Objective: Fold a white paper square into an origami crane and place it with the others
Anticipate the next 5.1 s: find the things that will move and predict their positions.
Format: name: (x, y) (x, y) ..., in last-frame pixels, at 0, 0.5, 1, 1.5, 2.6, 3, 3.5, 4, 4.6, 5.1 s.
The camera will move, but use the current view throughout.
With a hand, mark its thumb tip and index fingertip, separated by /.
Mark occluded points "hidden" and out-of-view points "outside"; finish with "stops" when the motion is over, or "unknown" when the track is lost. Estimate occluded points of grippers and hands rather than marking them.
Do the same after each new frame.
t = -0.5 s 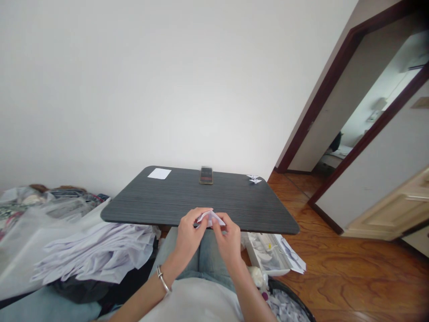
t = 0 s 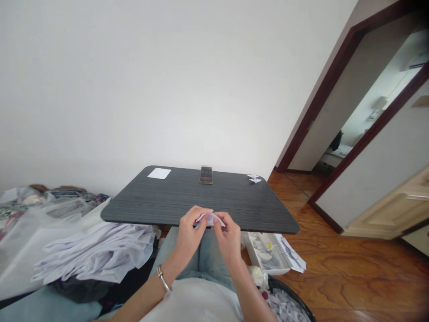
left hand: (206, 217)/(213, 214) (204, 218)/(212, 220) (203, 222)/(212, 226) (207, 220)/(208, 213) (205, 215)/(207, 209) (204, 214)/(203, 207) (205, 215)/(204, 206) (208, 217)/(207, 209) (208, 218)/(207, 206) (205, 216)/(208, 212)

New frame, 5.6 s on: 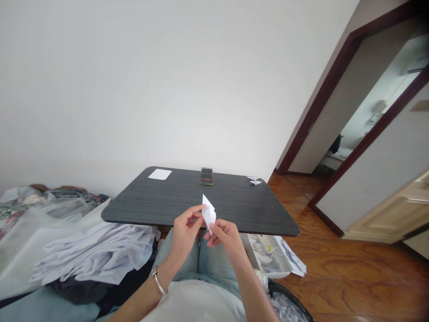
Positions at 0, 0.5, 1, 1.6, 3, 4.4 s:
folded white origami paper: (208, 214) (205, 211) (202, 212) (205, 219) (202, 216) (209, 223)
left hand: (204, 217)/(205, 208) (204, 219)/(203, 201) (206, 214)/(194, 196) (209, 220)/(205, 218) (206, 213)/(200, 203) (210, 219)/(210, 210)
right hand: (209, 223)/(207, 232) (213, 221)/(213, 224) (211, 223)/(209, 224) (209, 222)/(208, 224) (211, 220)/(209, 229) (213, 223)/(209, 222)

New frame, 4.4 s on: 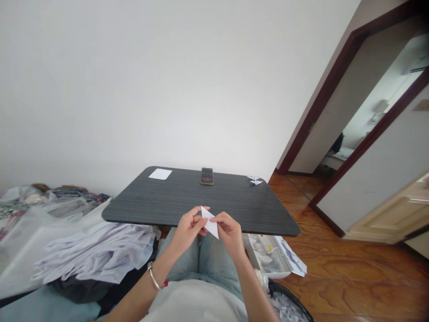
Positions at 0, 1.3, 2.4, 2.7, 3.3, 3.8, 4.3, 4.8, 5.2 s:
folded white origami paper: (210, 223) (208, 232) (208, 231) (206, 230) (206, 229) (206, 228) (201, 222) (201, 215) (200, 217)
left hand: (210, 218)/(210, 210) (211, 217)/(212, 215) (206, 211)/(207, 218) (198, 206)/(203, 216) (203, 210)/(202, 220) (206, 214)/(203, 222) (199, 209)/(194, 221) (205, 216)/(199, 207) (198, 208)/(196, 204)
right hand: (214, 223)/(209, 222) (211, 224)/(217, 220) (206, 226)/(207, 234) stops

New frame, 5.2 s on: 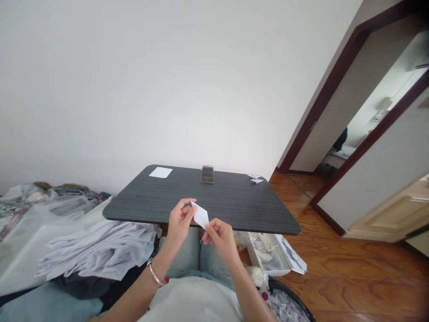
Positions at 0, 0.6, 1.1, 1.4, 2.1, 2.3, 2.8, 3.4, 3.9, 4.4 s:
folded white origami paper: (200, 216) (206, 213) (208, 218) (208, 217) (209, 218) (209, 220) (209, 227) (208, 229) (209, 229) (207, 226)
left hand: (199, 206)/(196, 202) (203, 212)/(204, 205) (205, 219)/(204, 201) (206, 218)/(203, 198) (210, 220)/(213, 215) (210, 221)/(211, 217) (210, 230)/(210, 226) (210, 233)/(211, 229) (210, 233)/(209, 228) (210, 223)/(206, 220)
right hand: (205, 223)/(206, 234) (211, 218)/(210, 231) (215, 220)/(211, 218) (212, 221)/(207, 220) (216, 221)/(213, 222) (215, 222)/(212, 224) (216, 226)/(213, 231) (215, 229)/(212, 233) (217, 229)/(213, 235) (212, 226)/(213, 224)

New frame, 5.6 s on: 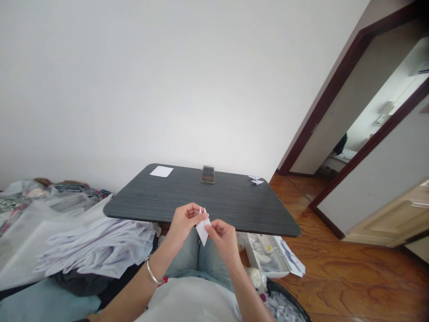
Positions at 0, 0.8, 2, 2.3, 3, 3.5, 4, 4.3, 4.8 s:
folded white origami paper: (203, 229) (204, 227) (207, 221) (206, 220) (205, 220) stops
left hand: (211, 215)/(205, 214) (207, 211)/(203, 213) (209, 217)/(206, 206) (207, 214)/(206, 210) (204, 209)/(199, 213) (202, 207)/(199, 212) (201, 206)/(198, 211) (203, 209)/(201, 205) (204, 211)/(201, 212)

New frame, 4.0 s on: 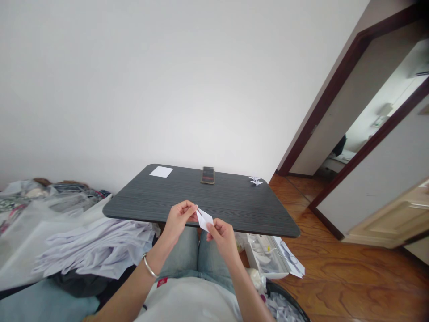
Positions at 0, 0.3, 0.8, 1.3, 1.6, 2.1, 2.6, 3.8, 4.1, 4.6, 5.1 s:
left hand: (200, 207)/(197, 212) (202, 209)/(200, 205) (204, 211)/(200, 213) (208, 218)/(208, 213) (209, 220)/(208, 218) (209, 223)/(212, 220) (208, 222)/(211, 219) (207, 223)/(212, 223) (207, 223)/(212, 223) (206, 223)/(210, 224) (205, 224)/(209, 225)
right hand: (207, 222)/(209, 234) (207, 223)/(209, 234) (210, 221)/(210, 230) (215, 220)/(214, 217) (214, 220)/(215, 220) (215, 221)/(214, 221) (219, 220)/(214, 218) (218, 217)/(216, 224) (218, 219)/(215, 226) stops

